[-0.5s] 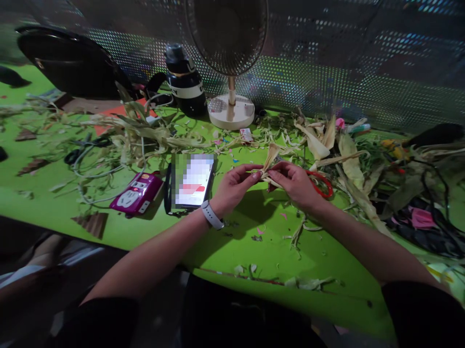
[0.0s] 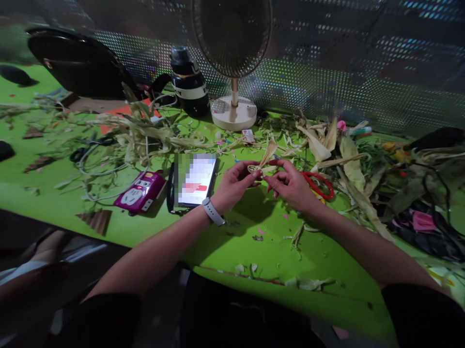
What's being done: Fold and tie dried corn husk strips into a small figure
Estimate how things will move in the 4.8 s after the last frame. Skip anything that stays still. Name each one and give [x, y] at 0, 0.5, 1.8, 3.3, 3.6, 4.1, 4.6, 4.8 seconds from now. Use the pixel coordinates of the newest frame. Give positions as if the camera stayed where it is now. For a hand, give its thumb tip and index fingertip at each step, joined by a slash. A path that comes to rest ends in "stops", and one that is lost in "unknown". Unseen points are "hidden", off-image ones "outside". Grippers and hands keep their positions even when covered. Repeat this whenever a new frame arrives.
dried corn husk strip figure: [262, 168] [259, 169] [263, 175] [264, 181] [261, 183] [263, 178] stops
left hand: [261, 174]/[260, 166] [260, 173]/[259, 168] [263, 179]/[262, 175] [265, 181]/[263, 179] [265, 181]/[260, 178] [265, 180]/[259, 178] [265, 178]/[254, 173] [267, 181]/[256, 175]
right hand: [266, 176]/[267, 167] [263, 189]/[257, 180] [269, 178]/[267, 177] [271, 189]/[262, 181] [271, 197]/[258, 192] [275, 182]/[263, 170] [274, 183]/[265, 175] [273, 184]/[265, 176]

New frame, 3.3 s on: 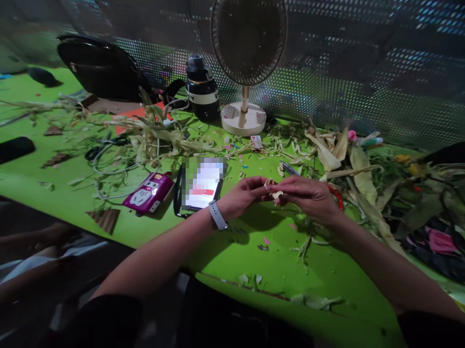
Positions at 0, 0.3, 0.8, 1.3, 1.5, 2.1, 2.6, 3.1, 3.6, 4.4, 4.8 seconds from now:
left hand: [274, 189]/[271, 187] [275, 190]/[268, 186] [275, 189]/[268, 185] [274, 187]/[263, 180] [277, 190]/[264, 182] [281, 195]/[268, 184] [281, 198]/[275, 187] [277, 191]/[269, 184] [274, 187]/[266, 181] [279, 194]/[271, 185] [275, 189]/[268, 179]
right hand: [281, 198]/[272, 189] [280, 206]/[268, 201] [285, 192]/[273, 179] [283, 191]/[274, 183] [282, 192]/[274, 184] [280, 194]/[274, 188] [280, 195]/[277, 192] [277, 194]/[276, 188] [281, 191]/[270, 181] [282, 198]/[272, 194] [281, 188]/[279, 184]

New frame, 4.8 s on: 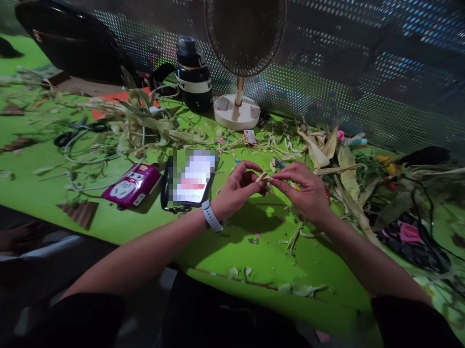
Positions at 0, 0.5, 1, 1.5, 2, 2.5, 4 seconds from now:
dried corn husk strip figure: [263, 177] [266, 183] [268, 183] [267, 184] [264, 186] [266, 191] [276, 182]
left hand: [267, 183]/[260, 173] [270, 191]/[267, 182] [266, 184]/[263, 177] [270, 190]/[268, 182] [267, 178]/[262, 180] [270, 181]/[263, 189] [266, 189]/[275, 181]
right hand: [273, 183]/[271, 179] [269, 191]/[273, 181] [271, 190]/[267, 183] [268, 188]/[269, 184] [268, 189]/[270, 181] [271, 187]/[273, 183] [281, 170]/[285, 180]

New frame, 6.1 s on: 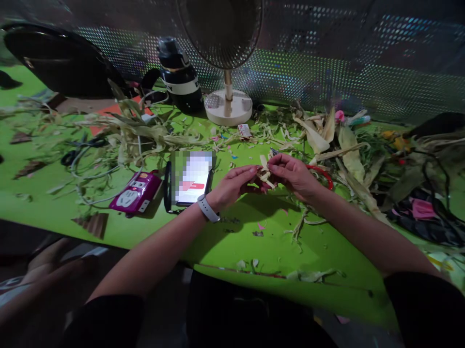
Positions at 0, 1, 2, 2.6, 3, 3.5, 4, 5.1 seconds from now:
dried corn husk strip figure: [264, 173] [262, 176] [262, 170] [253, 166] [256, 170] [259, 171] [266, 192] [263, 187]
left hand: [261, 172]/[268, 174] [265, 173]/[262, 183] [264, 174]/[264, 180] [259, 169]/[256, 173] [263, 171]/[260, 174] [265, 177]/[266, 176] [272, 194]/[275, 196] [269, 181]/[269, 189]
right hand: [268, 169]/[270, 167] [267, 173]/[275, 183] [273, 161]/[277, 179] [267, 175]/[274, 185] [263, 181]/[267, 191] [268, 175]/[275, 192] [269, 173]/[280, 188] [268, 170]/[278, 182]

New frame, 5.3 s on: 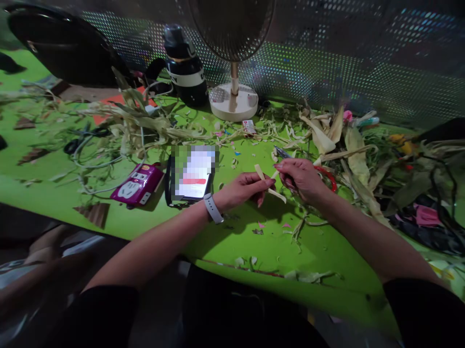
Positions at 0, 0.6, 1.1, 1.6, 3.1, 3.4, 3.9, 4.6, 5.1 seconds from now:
dried corn husk strip figure: [267, 185] [258, 159] [256, 163] [263, 165] [267, 176] [253, 156] [260, 163] [254, 160] [256, 166]
left hand: [274, 181]/[273, 189] [264, 167]/[265, 162] [263, 165]/[265, 160] [265, 171]/[270, 172] [272, 182]/[272, 188] [254, 156]/[261, 157] [264, 167]/[260, 168] [263, 164]/[258, 169] [269, 170]/[260, 182]
right hand: [273, 164]/[283, 176] [257, 181]/[256, 189] [256, 189]/[262, 201] [271, 180]/[278, 190] [274, 164]/[282, 178] [273, 171]/[270, 182] [256, 181]/[261, 195] [260, 185]/[266, 197] [263, 179]/[269, 192]

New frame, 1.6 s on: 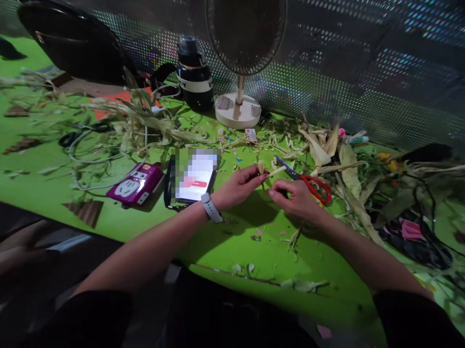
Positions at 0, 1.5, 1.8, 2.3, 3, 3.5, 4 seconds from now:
dried corn husk strip figure: [266, 173] [269, 184] [257, 163] [264, 171] [258, 168] [260, 173] [263, 178]
left hand: [269, 179]/[272, 180] [275, 190]/[273, 195] [259, 164]/[264, 166] [268, 175]/[263, 176] [267, 172]/[261, 177] [274, 178]/[263, 189] [268, 175]/[257, 189]
right hand: [273, 188]/[280, 198] [277, 173]/[283, 186] [274, 179]/[272, 190] [259, 188]/[262, 202] [262, 192]/[267, 204] [266, 187]/[271, 199] [278, 178]/[281, 194]

